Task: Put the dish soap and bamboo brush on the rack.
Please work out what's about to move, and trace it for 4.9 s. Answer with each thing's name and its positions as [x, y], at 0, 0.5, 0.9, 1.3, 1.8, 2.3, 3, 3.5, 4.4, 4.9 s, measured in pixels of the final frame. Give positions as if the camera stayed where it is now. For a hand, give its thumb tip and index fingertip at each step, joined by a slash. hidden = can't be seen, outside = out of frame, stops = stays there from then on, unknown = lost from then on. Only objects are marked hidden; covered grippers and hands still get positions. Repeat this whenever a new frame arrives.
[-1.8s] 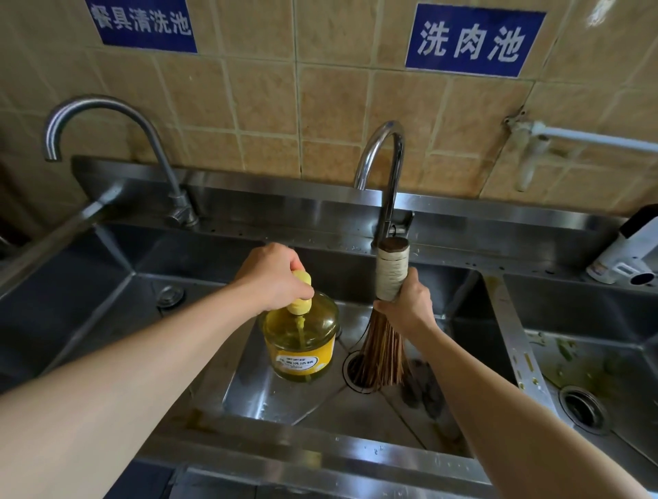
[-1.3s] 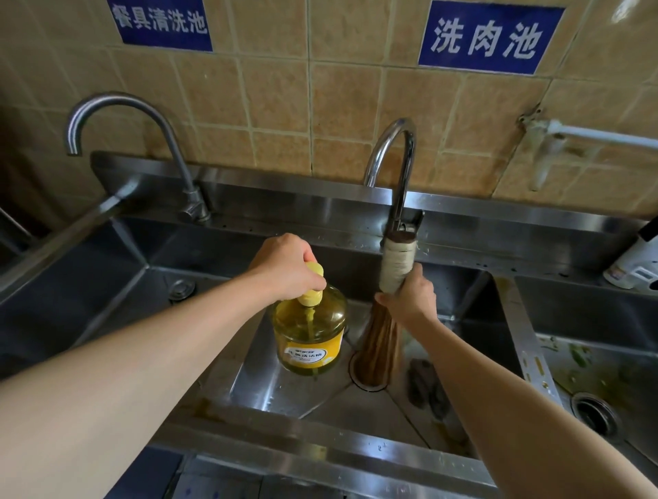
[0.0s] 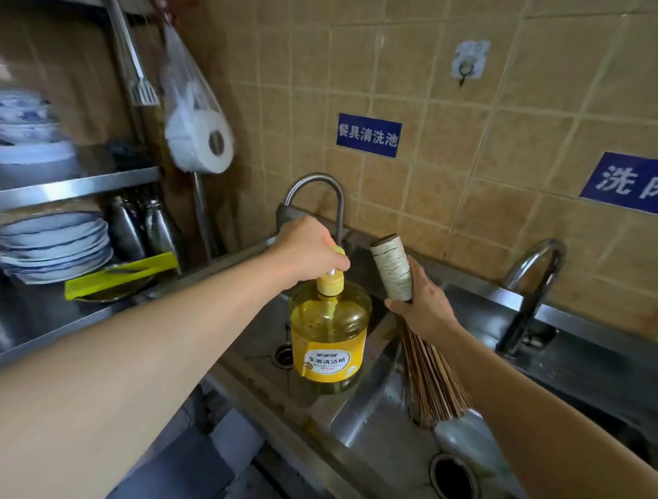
yellow dish soap pump bottle: [329, 334] [156, 302] [50, 280] [15, 237] [18, 151] [32, 114] [59, 122] [64, 124] [57, 119] [66, 124]
bamboo pot brush: [417, 334] [279, 287] [195, 263] [154, 216] [146, 177] [139, 156] [146, 158] [155, 157] [161, 170] [162, 170]
left hand: [351, 263]/[337, 258] [171, 225]/[160, 226] [60, 203]/[53, 205] [22, 161]/[13, 165] [19, 85]/[7, 86] [36, 49]/[31, 51] [64, 68]/[65, 71] [68, 70]/[70, 74] [59, 75]/[55, 75] [63, 82]/[53, 73]
right hand: [385, 300]/[407, 254] [240, 259]/[257, 218] [146, 230]/[164, 195] [104, 187]/[117, 151] [100, 148]/[112, 120] [95, 124]/[107, 100] [110, 127]/[124, 105] [120, 126]/[133, 112] [131, 139]/[141, 137] [141, 146]/[147, 143]

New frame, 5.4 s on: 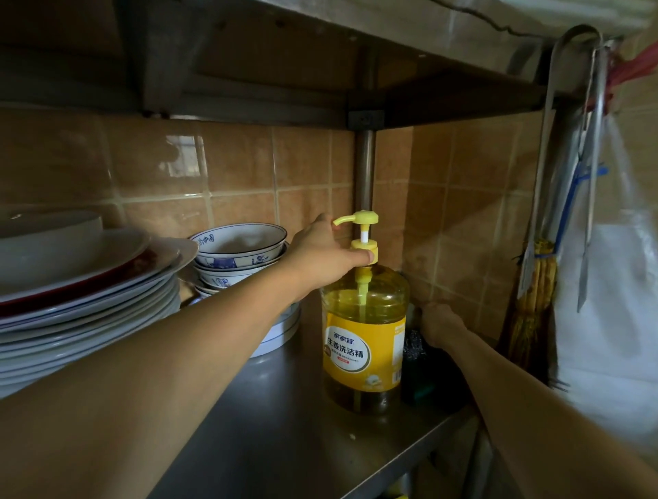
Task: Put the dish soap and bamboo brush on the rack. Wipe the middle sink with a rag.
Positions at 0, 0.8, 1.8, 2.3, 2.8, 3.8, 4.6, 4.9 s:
bamboo pot brush: [437, 358] [452, 364] [490, 387] [525, 427] [525, 427] hidden hidden hidden
left hand: [375, 254]/[344, 227] [369, 271]/[335, 235] [444, 487]/[384, 420] outside unknown
right hand: [426, 320]/[425, 311] [427, 337]/[430, 309] [495, 472]/[490, 384] outside unknown

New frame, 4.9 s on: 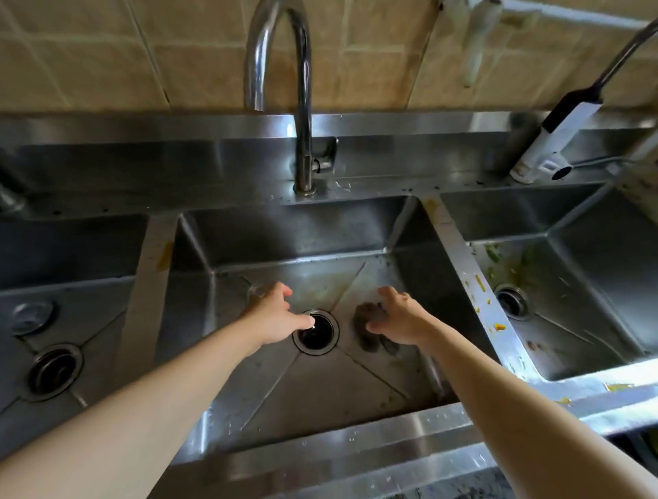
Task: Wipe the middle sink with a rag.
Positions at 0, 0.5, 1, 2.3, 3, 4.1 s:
gray-brown rag: [370, 327] [373, 318] [377, 269] [321, 264] [328, 268] [337, 285]
round metal drain stopper: [257, 296] [257, 296] [257, 296] [257, 296] [271, 292] [311, 308]
left hand: [314, 321]/[291, 294] [329, 319]/[308, 300] [321, 296]/[310, 275] [260, 331]/[255, 318] [277, 305]/[258, 273] [317, 308]/[317, 295]
right hand: [369, 325]/[379, 289] [365, 331]/[366, 306] [373, 261]/[377, 259] [326, 276]/[317, 257] [338, 271]/[323, 265] [346, 283]/[331, 281]

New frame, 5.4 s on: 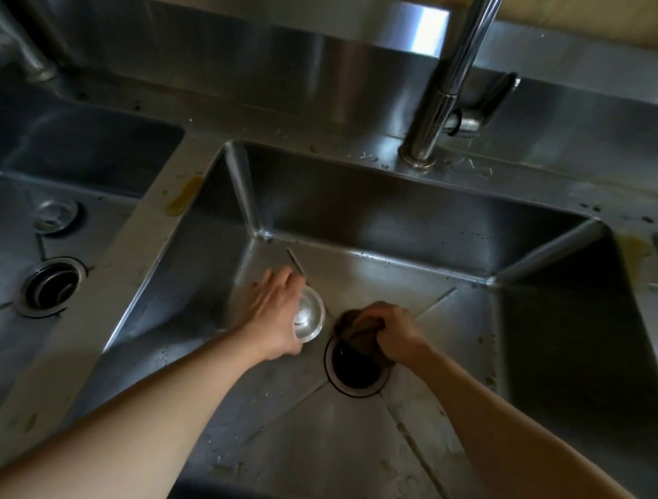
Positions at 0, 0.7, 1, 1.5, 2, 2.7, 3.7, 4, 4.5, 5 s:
gray-brown rag: [359, 332] [347, 349] [447, 298] [444, 327] [420, 346] [374, 364] [384, 387] [442, 474] [391, 445] [385, 465]
round metal drain stopper: [304, 313] [329, 284] [371, 283] [380, 287] stops
left hand: [303, 342]/[308, 280] [338, 310]/[321, 257] [380, 306]/[360, 260] [379, 310]/[364, 267] [307, 359]/[318, 326] [301, 370]/[320, 339] [320, 399]/[308, 368] [287, 414]/[312, 369] [325, 430]/[309, 388] [302, 438]/[291, 394]
right hand: [384, 331]/[354, 324] [369, 348]/[345, 343] [462, 304]/[440, 291] [442, 345]/[446, 321] [430, 353]/[427, 338] [375, 372]/[396, 339] [385, 387]/[396, 351] [457, 471]/[433, 454] [388, 443]/[376, 428] [390, 471]/[372, 448]

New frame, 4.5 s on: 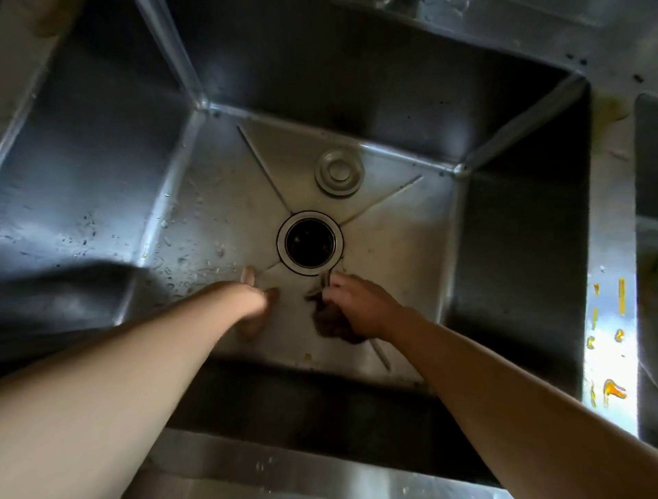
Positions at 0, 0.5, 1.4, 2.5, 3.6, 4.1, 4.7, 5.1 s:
gray-brown rag: [334, 314] [322, 326] [245, 289] [204, 279] [244, 243] [213, 118] [277, 218] [230, 126]
left hand: [276, 303]/[263, 270] [252, 308]/[245, 274] [160, 277]/[194, 250] [53, 195]/[88, 152] [101, 148]/[128, 78] [124, 67]/outside [107, 64]/[131, 2] [132, 44]/outside
right hand: [331, 312]/[322, 301] [326, 330]/[311, 313] [255, 298]/[243, 273] [214, 285]/[207, 272] [245, 235]/[249, 220] [186, 154]/[195, 120] [277, 218]/[288, 206] [235, 129]/[235, 100]

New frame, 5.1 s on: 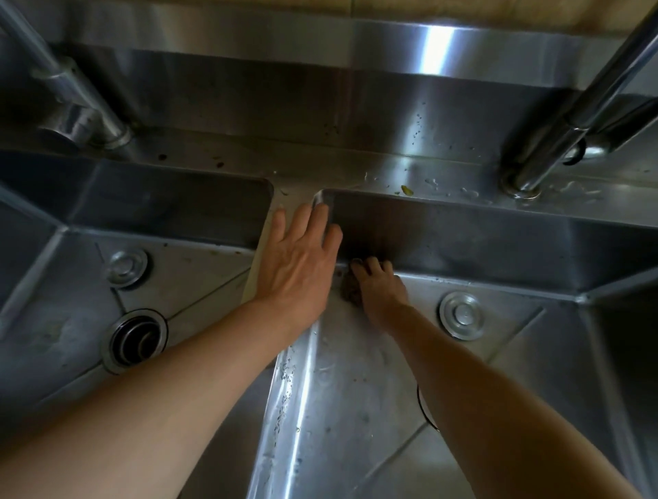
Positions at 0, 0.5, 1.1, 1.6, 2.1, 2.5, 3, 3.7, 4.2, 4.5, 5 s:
gray-brown rag: [355, 283] [418, 381] [501, 409] [531, 425] [552, 436] outside outside outside outside outside outside
left hand: [326, 263]/[340, 211] [331, 281]/[350, 230] [412, 378]/[434, 328] [476, 408]/[492, 346] [529, 446]/[529, 371] [630, 453]/[637, 365] outside outside outside outside outside
right hand: [361, 287]/[356, 260] [422, 388]/[412, 367] [527, 416]/[516, 398] [549, 427]/[547, 418] [573, 431]/[562, 414] outside outside outside outside outside outside

